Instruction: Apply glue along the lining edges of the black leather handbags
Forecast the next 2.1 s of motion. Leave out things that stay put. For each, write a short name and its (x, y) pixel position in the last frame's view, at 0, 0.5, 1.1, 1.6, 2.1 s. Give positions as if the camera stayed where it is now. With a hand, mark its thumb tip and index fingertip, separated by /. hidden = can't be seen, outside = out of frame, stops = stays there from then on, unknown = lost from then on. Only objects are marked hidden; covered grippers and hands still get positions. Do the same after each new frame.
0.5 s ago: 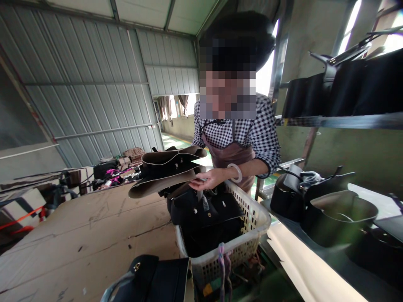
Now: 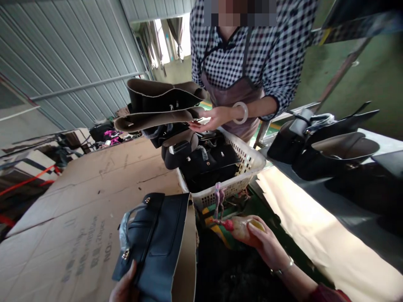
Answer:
glue squeeze bottle with red nozzle: (242, 228) (226, 210) (224, 212) (225, 208) (225, 213)
right hand: (250, 224)/(248, 219) (228, 206)/(231, 202) (226, 208)/(228, 204) (227, 203)/(230, 199) (226, 207)/(228, 204)

